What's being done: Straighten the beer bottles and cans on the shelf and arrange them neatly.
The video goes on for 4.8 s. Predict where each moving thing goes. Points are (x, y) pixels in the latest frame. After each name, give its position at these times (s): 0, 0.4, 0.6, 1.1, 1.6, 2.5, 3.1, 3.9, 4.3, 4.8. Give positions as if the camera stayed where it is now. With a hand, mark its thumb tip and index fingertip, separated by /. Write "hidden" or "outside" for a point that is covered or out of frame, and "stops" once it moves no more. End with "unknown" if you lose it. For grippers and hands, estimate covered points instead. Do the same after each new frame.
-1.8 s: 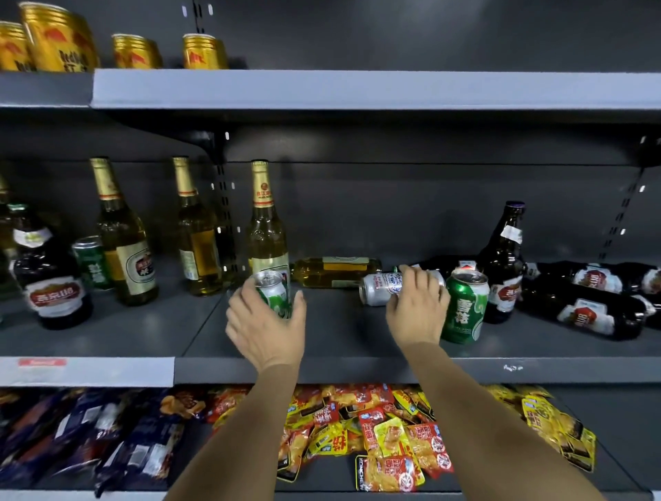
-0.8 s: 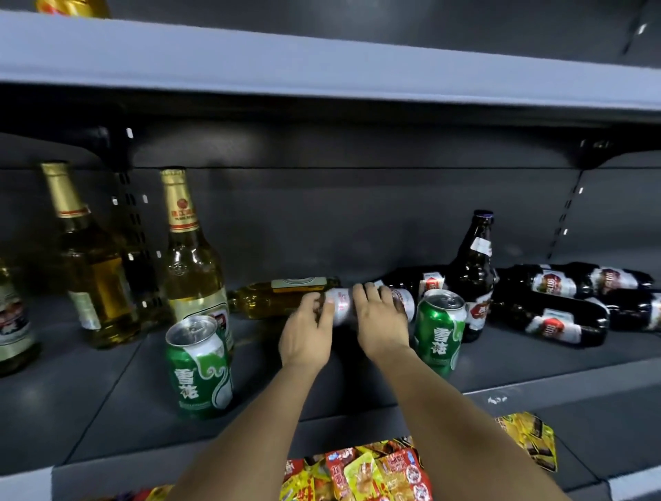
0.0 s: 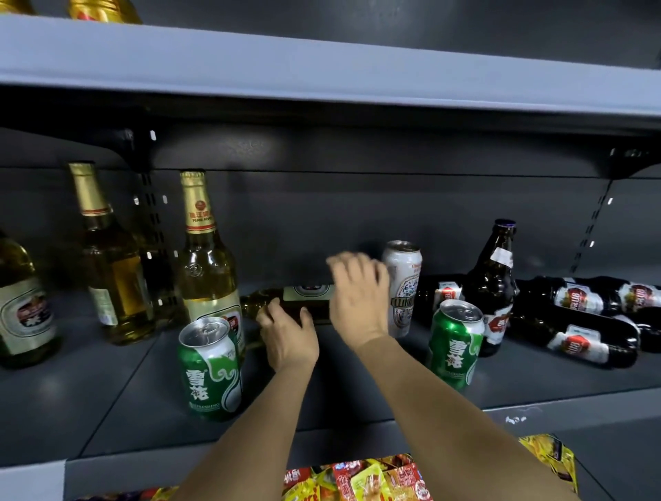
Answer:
tall silver beer can: (401, 288) (401, 288) (401, 288) (401, 288) (401, 288) (395, 292) (316, 287) stops
green beer can: (455, 344) (455, 344) (455, 344) (455, 344) (455, 344) (455, 344) (455, 344) (448, 348) (417, 330) (315, 325)
golden beer bottle with gold foil neck: (289, 304) (288, 301) (282, 303) (278, 256) (264, 244) (266, 249) stops
left hand: (303, 308)/(277, 299) (282, 310)/(248, 303) (278, 304)/(247, 304) (283, 280)/(264, 275) (258, 282)/(244, 283) (337, 296)/(319, 289) (328, 306)/(301, 279) (468, 363)/(437, 315) (437, 347)/(400, 321) (336, 332)/(293, 316)
right hand: (344, 288)/(336, 261) (300, 310)/(300, 268) (308, 301)/(300, 278) (283, 282)/(306, 263) (248, 280)/(274, 269) (375, 258)/(410, 247) (296, 265)/(327, 246) (427, 257)/(438, 262) (414, 292)/(433, 280) (392, 313)/(408, 308)

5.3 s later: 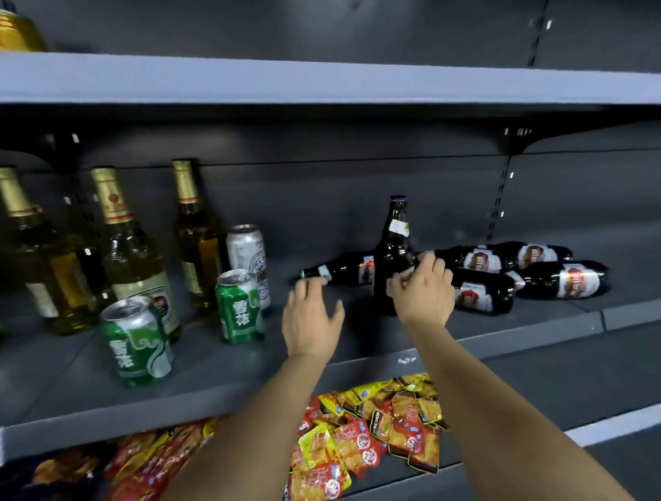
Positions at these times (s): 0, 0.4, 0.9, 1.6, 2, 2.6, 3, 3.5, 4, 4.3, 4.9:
dark beer bottle with blue cap: (393, 258) (389, 257) (328, 259) (315, 257) stops
dark beer bottle with green cap: (353, 270) (353, 270) (353, 270) (363, 264) (364, 267) (360, 251) (375, 241) stops
dark beer bottle with blue cap: (467, 292) (467, 292) (467, 292) (467, 292) (467, 292) (467, 292) (467, 292) (458, 285) (453, 270) (410, 254) (380, 255)
left hand: (337, 300)/(323, 281) (403, 295)/(365, 264) (345, 285)/(321, 272) (332, 286)/(312, 282) (365, 286)/(350, 274) (361, 253)/(339, 258) (369, 245)/(363, 253) (376, 259)/(365, 267) (416, 299)/(396, 271) (426, 278)/(381, 259) (393, 277)/(352, 262)
right hand: (398, 274)/(422, 262) (378, 282)/(409, 265) (329, 282)/(353, 268) (365, 271)/(365, 255) (368, 267)/(368, 241) (369, 256)/(368, 234) (364, 250)/(380, 243) (393, 281)/(407, 260) (421, 269)/(427, 243) (389, 246)/(412, 236) (391, 228)/(390, 232)

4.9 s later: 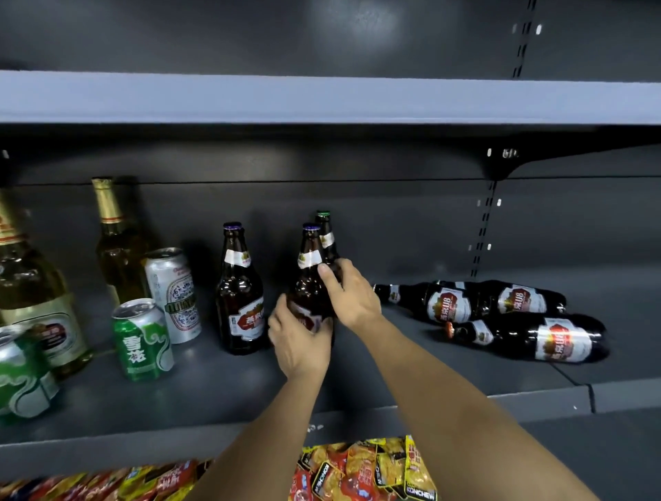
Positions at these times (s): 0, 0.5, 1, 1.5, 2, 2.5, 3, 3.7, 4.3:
dark beer bottle with orange cap: (534, 338) (519, 335) (492, 319) (404, 296) (372, 286) (374, 285) (374, 281) (367, 282) (366, 281)
dark beer bottle with red cap: (434, 302) (434, 302) (434, 302) (434, 302) (433, 304) (435, 306) (430, 269) (420, 271) (420, 271)
dark beer bottle with green cap: (511, 300) (511, 300) (511, 300) (511, 300) (511, 300) (511, 300) (511, 300) (509, 303) (500, 281)
left hand: (329, 319)/(285, 296) (452, 332)/(425, 318) (468, 323)/(432, 307) (442, 316)/(396, 292) (406, 300)/(359, 283) (407, 303)/(356, 282) (403, 302)/(353, 282) (397, 300)/(349, 282) (397, 301)/(348, 282)
right hand: (320, 264)/(330, 266) (481, 334)/(497, 293) (498, 343)/(494, 297) (405, 303)/(416, 276) (426, 318)/(443, 270) (442, 318)/(448, 281) (419, 296)/(438, 276) (461, 305)/(481, 257) (486, 296)/(511, 269)

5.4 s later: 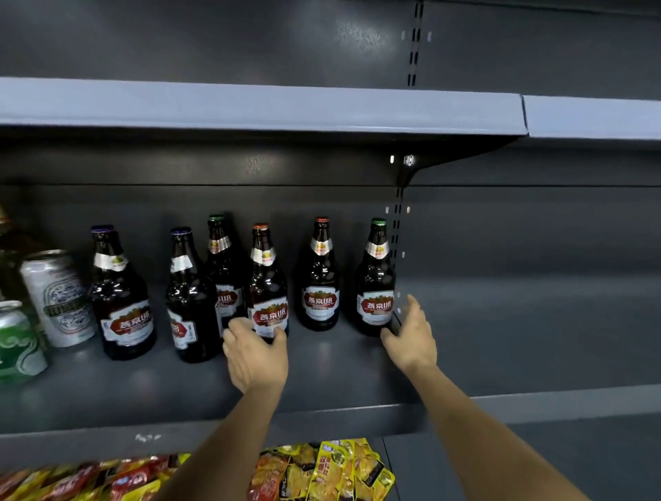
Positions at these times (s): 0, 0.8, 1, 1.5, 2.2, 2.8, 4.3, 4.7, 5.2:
dark beer bottle with orange cap: (265, 287) (265, 289) (265, 289) (265, 289) (265, 289) (265, 289) (273, 279) (274, 272) (279, 274)
dark beer bottle with green cap: (375, 279) (376, 278) (376, 278) (372, 275) (365, 271) stops
left hand: (279, 331)/(254, 327) (362, 314)/(339, 297) (366, 304)/(349, 299) (365, 294)/(359, 294) (355, 311)/(348, 296) (335, 304)/(300, 284) (282, 300)/(247, 275) (281, 293)/(252, 270) (251, 299)/(248, 297)
right hand: (383, 331)/(410, 296) (378, 321)/(398, 298) (373, 315)/(394, 291) (372, 309)/(385, 288) (363, 308)/(372, 289) (367, 311)/(376, 293) (280, 313)/(289, 303) (272, 313)/(272, 314) (249, 313)/(249, 318)

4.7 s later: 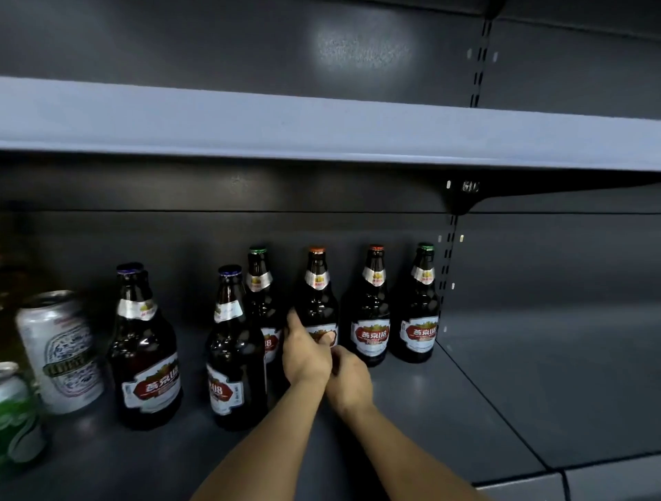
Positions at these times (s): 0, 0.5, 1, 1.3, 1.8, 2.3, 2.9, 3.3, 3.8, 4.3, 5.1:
green beer can: (17, 418) (17, 418) (17, 418) (17, 418) (17, 418) (17, 418) (17, 418) (17, 418) (4, 409) outside outside
dark beer bottle with blue cap: (143, 349) (143, 349) (140, 343) (142, 335) (136, 326) (141, 323) (144, 319) stops
dark beer bottle with blue cap: (234, 350) (234, 350) (235, 343) (202, 338) (199, 326) (201, 321) (200, 318) stops
left hand: (327, 334)/(290, 308) (315, 353)/(308, 349) (171, 350)/(96, 348) (167, 355)/(121, 335) (153, 347)/(111, 328) (153, 362)/(114, 328) (155, 357)/(117, 326) (102, 372)/(106, 355) outside outside outside
right hand: (321, 361)/(319, 361) (299, 364)/(296, 369) (205, 396)/(260, 359) (170, 392)/(224, 347) (193, 370)/(228, 337) (187, 367)/(220, 341) (201, 362)/(208, 360) (141, 367)/(145, 373) outside/(39, 390) outside outside

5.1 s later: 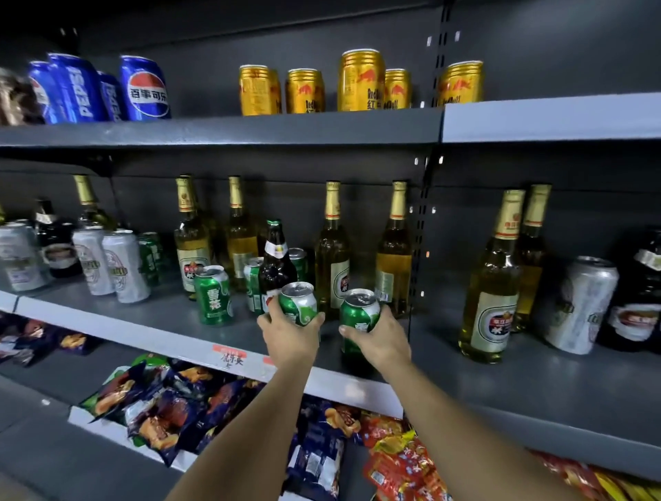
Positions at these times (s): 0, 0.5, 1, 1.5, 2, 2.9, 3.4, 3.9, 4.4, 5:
green beer can: (299, 309) (298, 315) (295, 324) stops
dark beer bottle with green cap: (276, 269) (276, 269) (276, 269) (279, 271) (262, 268) (323, 304) (600, 329) outside outside outside
left hand: (322, 313)/(278, 296) (323, 312)/(275, 302) (252, 291)/(239, 296) (276, 304)/(263, 283) (271, 296)/(257, 285) (319, 348)/(308, 337) (583, 375)/(557, 347) outside/(635, 333) outside/(657, 329) (595, 342)/(579, 308)
right hand: (339, 325)/(369, 313) (352, 349)/(373, 317) (294, 269)/(315, 261) (255, 285)/(298, 264) (245, 278)/(278, 264) (292, 322)/(357, 274) (562, 339)/(654, 304) (628, 326)/outside (660, 331)/outside (656, 319)/outside

